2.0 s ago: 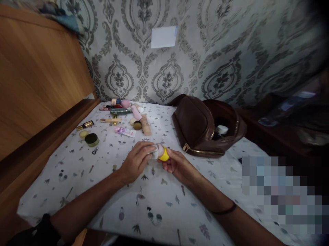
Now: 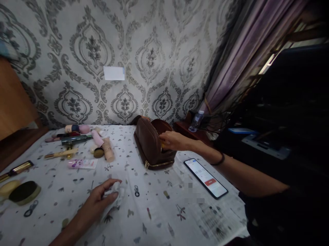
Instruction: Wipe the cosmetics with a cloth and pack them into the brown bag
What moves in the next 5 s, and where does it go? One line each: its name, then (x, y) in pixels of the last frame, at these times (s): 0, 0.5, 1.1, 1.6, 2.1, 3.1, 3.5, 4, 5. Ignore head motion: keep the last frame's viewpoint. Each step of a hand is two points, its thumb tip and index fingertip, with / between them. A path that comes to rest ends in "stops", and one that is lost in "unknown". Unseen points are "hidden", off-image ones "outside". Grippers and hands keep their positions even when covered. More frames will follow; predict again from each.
white wiping cloth: (115, 193) (115, 196) (116, 197) (115, 198) (115, 198) (147, 137) hidden hidden (154, 137)
left hand: (120, 192)/(122, 182) (120, 193)/(121, 183) (120, 193)/(121, 184) (120, 193)/(121, 184) (118, 192)/(120, 184) (161, 131)/(155, 140) (164, 150)/(165, 148) (168, 152)/(167, 154) (161, 136)/(160, 139)
right hand: (163, 145)/(161, 143) (163, 147)/(162, 148) (163, 148)/(163, 149) (160, 148)/(158, 150) (166, 146)/(161, 149) (169, 142)/(173, 146) stops

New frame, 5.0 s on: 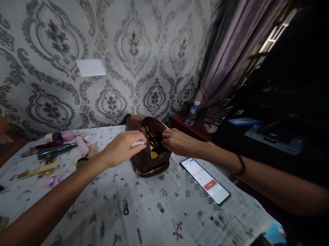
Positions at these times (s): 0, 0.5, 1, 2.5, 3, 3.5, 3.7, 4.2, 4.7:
white wiping cloth: (138, 144) (120, 186) (116, 199) (80, 200) stops
left hand: (145, 143)/(146, 146) (125, 184)/(128, 188) (118, 197)/(120, 199) (78, 199)/(83, 197) stops
right hand: (162, 144)/(167, 148) (161, 145)/(166, 149) (160, 143)/(160, 146) (68, 207)/(91, 211) (65, 211)/(83, 213) (61, 215)/(82, 214) stops

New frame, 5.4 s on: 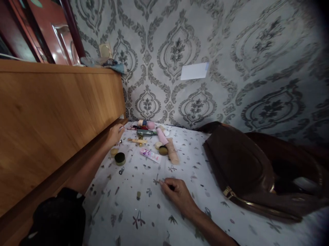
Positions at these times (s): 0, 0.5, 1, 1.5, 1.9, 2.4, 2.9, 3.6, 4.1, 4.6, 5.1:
white wiping cloth: (121, 128) (121, 140) (173, 190) (168, 191) (177, 191) (174, 192) (152, 168) hidden hidden hidden (150, 165)
dark bottle with gold cap: hidden hidden hidden (182, 193) (185, 189) (185, 190) (156, 168) (144, 162) stops
slim beige tube with metallic cap: (136, 141) (136, 141) (136, 141) (136, 141) (136, 141) (136, 141) (136, 141) (136, 141) (134, 145) (152, 151) (164, 171)
left hand: (125, 129)/(126, 129) (125, 140)/(124, 139) (184, 180)/(177, 183) (174, 177)/(173, 172) (185, 197)/(183, 176) (179, 183)/(179, 187) (155, 157)/(153, 163) (142, 153)/(141, 152) (141, 151)/(142, 146) (144, 148)/(144, 145) (153, 153)/(152, 156)
right hand: (160, 181)/(171, 192) (158, 183)/(169, 196) (161, 194)/(161, 191) (178, 195)/(176, 189) (188, 185)/(182, 179) (185, 186)/(183, 181) (174, 174)/(174, 169) (144, 143)/(142, 140) (145, 147)/(145, 149) (153, 153)/(156, 160) (172, 174)/(170, 185)

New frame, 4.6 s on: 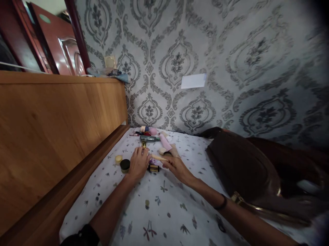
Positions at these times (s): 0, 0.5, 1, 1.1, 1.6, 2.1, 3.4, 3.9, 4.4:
white wiping cloth: hidden (157, 171) (160, 171) (158, 172) (167, 182) (167, 185) hidden (179, 191) (180, 195)
slim beige tube with metallic cap: (158, 158) (173, 178) (174, 182) (175, 182) (187, 188) (185, 191) (176, 188) (182, 189) (185, 193)
left hand: (149, 154)/(149, 152) (160, 160)/(158, 162) (164, 165)/(163, 167) (164, 163)/(161, 166) (173, 174)/(171, 180) (174, 174)/(171, 182) unknown
right hand: (160, 159)/(162, 167) (182, 180)/(179, 193) (180, 185)/(173, 180) (178, 185)/(174, 178) (184, 189)/(184, 187) (193, 191)/(189, 188) (183, 200)/(185, 205) (184, 197)/(182, 211) (197, 189)/(191, 181)

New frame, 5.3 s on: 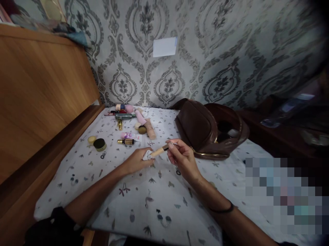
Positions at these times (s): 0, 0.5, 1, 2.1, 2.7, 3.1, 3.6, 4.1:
white wiping cloth: (148, 156) (148, 158) (152, 160) stops
slim beige tube with metallic cap: (158, 152) (161, 151) (173, 147) hidden (228, 133) (228, 132) (225, 131) (225, 132)
left hand: (155, 160)/(154, 159) (159, 162)/(155, 161) (162, 164)/(156, 165) (163, 166)/(156, 168) stops

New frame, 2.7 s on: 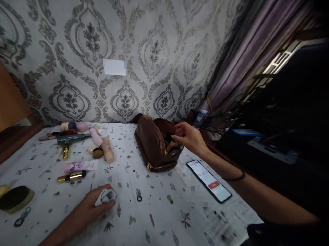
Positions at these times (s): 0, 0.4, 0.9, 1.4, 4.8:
right hand: (172, 136)/(174, 130) (176, 135)/(176, 135) (176, 135)/(174, 137) (176, 138)/(172, 138) (170, 144)/(170, 146)

